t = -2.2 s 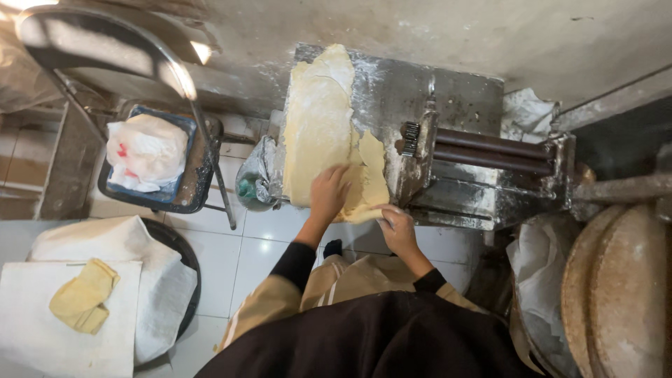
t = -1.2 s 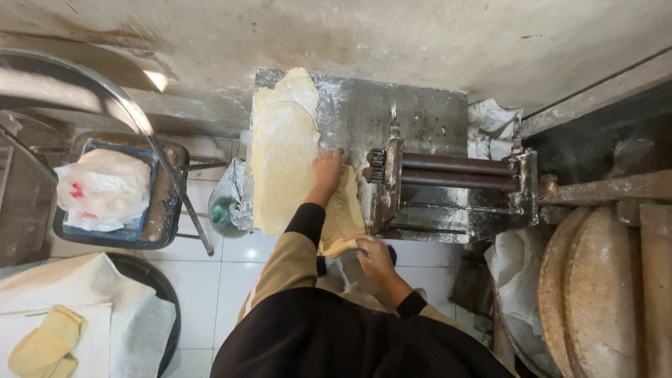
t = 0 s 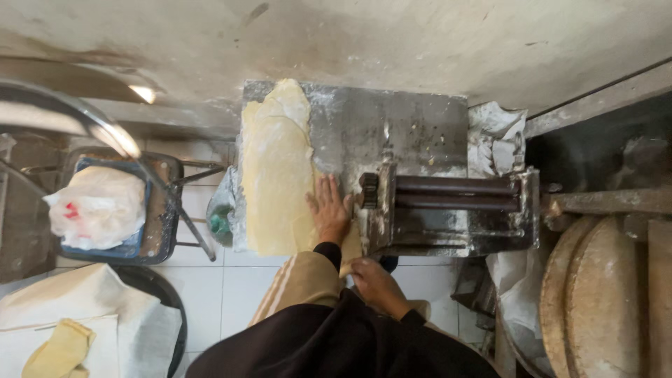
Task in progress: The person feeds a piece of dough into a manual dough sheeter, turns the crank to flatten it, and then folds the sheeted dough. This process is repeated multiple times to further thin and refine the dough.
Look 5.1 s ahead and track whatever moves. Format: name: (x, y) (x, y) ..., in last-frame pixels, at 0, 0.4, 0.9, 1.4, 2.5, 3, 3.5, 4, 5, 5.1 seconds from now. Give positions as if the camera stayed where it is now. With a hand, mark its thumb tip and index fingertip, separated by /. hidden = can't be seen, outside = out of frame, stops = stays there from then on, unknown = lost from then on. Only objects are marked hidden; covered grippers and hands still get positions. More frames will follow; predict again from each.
small piece of yellow dough: (344, 226) (348, 229) (326, 244) (320, 250) (299, 223) (309, 223) (311, 205) (311, 217) stops
left hand: (348, 194)/(329, 174) (349, 191)/(330, 171) (326, 300)/(313, 261) (295, 265)/(295, 254) (275, 201)/(292, 189) (301, 267)/(290, 238) (299, 226)/(284, 206) (292, 253)/(267, 236) (290, 234)/(297, 224) (291, 227)/(301, 214)
right hand: (354, 272)/(351, 266) (356, 271)/(351, 265) (348, 269)/(349, 258) (345, 266)/(346, 256) (335, 203)/(334, 192) (328, 269)/(325, 253) (312, 231)/(325, 210) (310, 270)/(317, 245) (318, 237)/(312, 229) (321, 235)/(312, 226)

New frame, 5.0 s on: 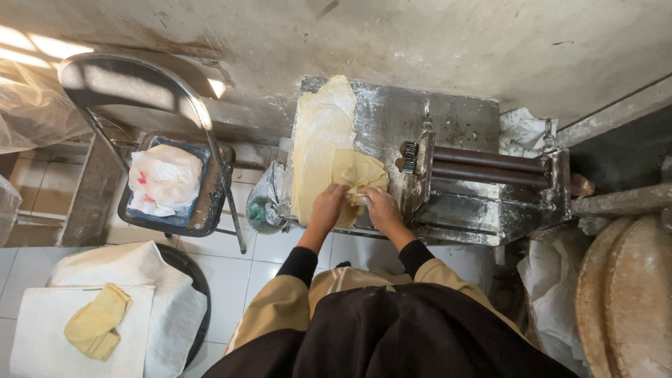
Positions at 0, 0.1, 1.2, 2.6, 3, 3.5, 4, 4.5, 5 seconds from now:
small piece of yellow dough: (358, 181) (358, 179) (361, 175) (363, 160) (359, 159) (356, 172) (358, 173) (346, 178) (490, 154)
left hand: (340, 197)/(347, 188) (342, 192)/(351, 181) (348, 201)/(352, 179) (363, 164)/(356, 140) (363, 162)/(354, 137) (341, 182)/(327, 172) (345, 162)/(354, 169) (338, 163)/(356, 160) (474, 142)/(504, 144)
right hand: (368, 198)/(362, 190) (370, 198)/(362, 189) (359, 204)/(359, 192) (361, 167)/(375, 152) (360, 165)/(372, 154) (352, 194)/(361, 175) (356, 191)/(359, 175) (357, 214)/(340, 196) (519, 188)/(513, 177)

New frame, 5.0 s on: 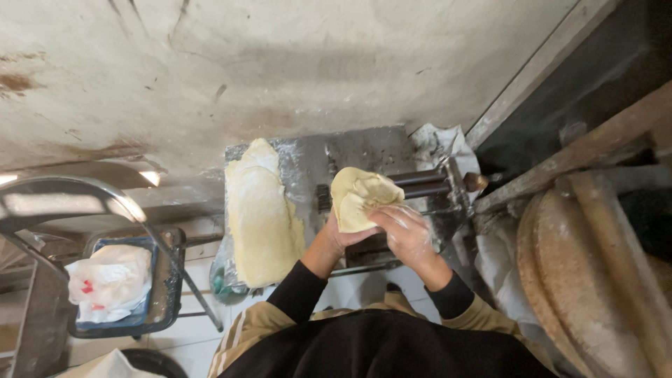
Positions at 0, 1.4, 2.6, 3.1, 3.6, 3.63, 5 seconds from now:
small piece of yellow dough: (363, 196) (413, 146) (410, 156) (424, 146) (424, 156) (423, 155) (413, 140)
left hand: (355, 187)/(381, 181) (392, 142)/(402, 138) (399, 157)/(403, 149) (416, 152)/(415, 149) (415, 154)/(408, 123) (416, 150)/(410, 125) (409, 151)/(404, 120)
right hand: (387, 220)/(375, 214) (440, 151)/(441, 123) (421, 160)/(426, 147) (441, 152)/(432, 136) (425, 148)/(416, 134) (426, 151)/(418, 135) (413, 147)/(408, 136)

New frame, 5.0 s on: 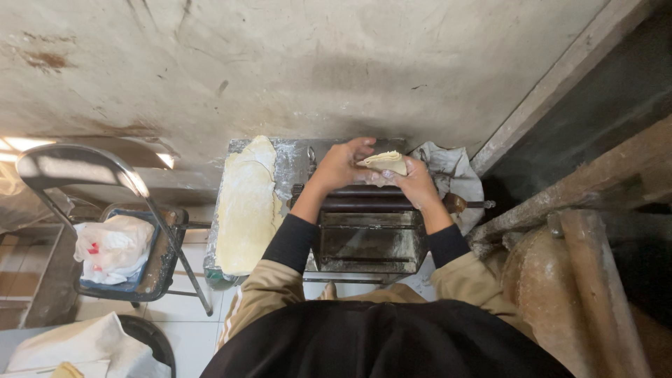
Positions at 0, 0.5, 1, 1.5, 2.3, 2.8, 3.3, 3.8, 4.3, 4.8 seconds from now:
small piece of yellow dough: (383, 166) (385, 171) (378, 178) (384, 177) (382, 188) (374, 183) (376, 194) (378, 198) (367, 194) (367, 206)
metal crank handle of the dough sheeter: (480, 205) (480, 205) (480, 205) (484, 199) (483, 152) (468, 214) (471, 217) (475, 220) (466, 224) (511, 217)
left hand: (374, 176)/(374, 145) (390, 168)/(386, 152) (383, 167)/(377, 152) (376, 174)/(380, 164) (368, 182)/(377, 176) (366, 171)/(362, 152) (377, 217)/(381, 209) (376, 217)/(374, 208) (377, 236)/(353, 225) (368, 219)/(367, 212)
right hand: (384, 173)/(382, 161) (397, 164)/(398, 152) (389, 163)/(389, 152) (488, 195)/(486, 165) (489, 149)/(494, 155) (459, 209)/(465, 202) (454, 217)/(468, 209) (457, 216)/(470, 210) (456, 230)/(459, 220) (526, 196)/(535, 218)

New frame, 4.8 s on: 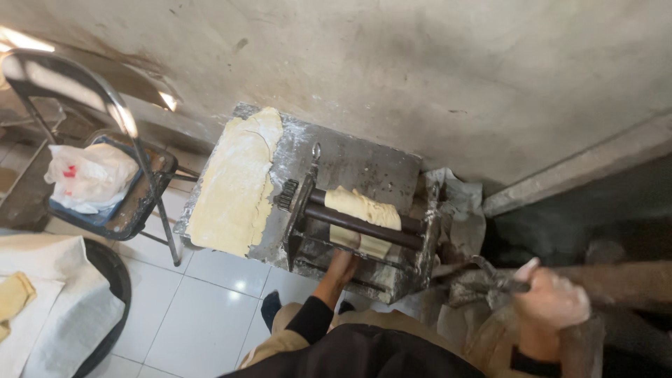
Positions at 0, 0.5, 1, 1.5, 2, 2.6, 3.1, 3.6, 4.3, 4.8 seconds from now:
small piece of yellow dough: (362, 217) (365, 230) (363, 229) (357, 247) (353, 266) (343, 288) (332, 299) (330, 314) (311, 350) (49, 316)
metal crank handle of the dough sheeter: (512, 283) (458, 282) (520, 233) (458, 309) (486, 212) (521, 275) (460, 280) (529, 227) (539, 246) (375, 341)
left hand: (359, 231)/(361, 223) (364, 252)/(363, 243) (363, 264)/(360, 257) (354, 286)/(347, 275) (348, 308)/(337, 291) (336, 327)/(323, 303) (325, 336)/(311, 312) (328, 337)/(317, 314) (319, 347)/(306, 316) (108, 299)/(125, 264)
right hand: (536, 265)/(538, 291) (452, 287)/(465, 285) (549, 212)/(542, 231) (455, 312)/(463, 311) (501, 201)/(506, 211) (525, 282)/(534, 273) (461, 277)/(473, 276) (528, 224)/(537, 224) (543, 252)/(561, 241) (286, 315)/(255, 333)

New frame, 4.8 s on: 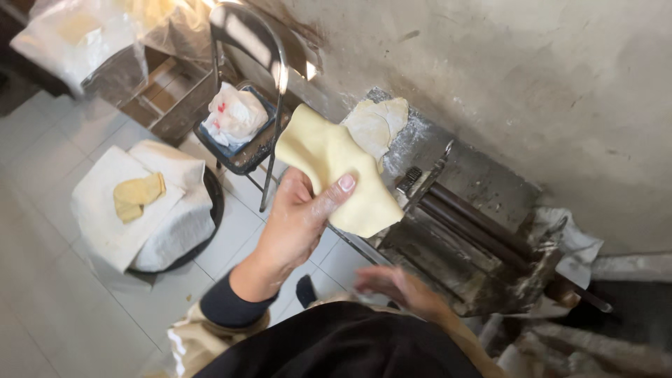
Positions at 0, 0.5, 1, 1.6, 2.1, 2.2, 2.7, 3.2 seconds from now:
small piece of yellow dough: (336, 173) (305, 175) (342, 164) (335, 155) (311, 136) stops
left hand: (347, 183)/(351, 165) (283, 191)/(289, 180) (307, 207)/(292, 195) (299, 203)/(299, 187) (227, 126)/(233, 122) (227, 125)/(234, 124) (236, 118)/(231, 120) (281, 140)/(286, 136)
right hand: (401, 271)/(361, 276) (359, 157)/(348, 150) (362, 141)/(375, 136) (370, 153)/(389, 139) (232, 125)/(226, 118) (222, 114)/(218, 108) (226, 105)/(228, 106) (293, 154)/(298, 152)

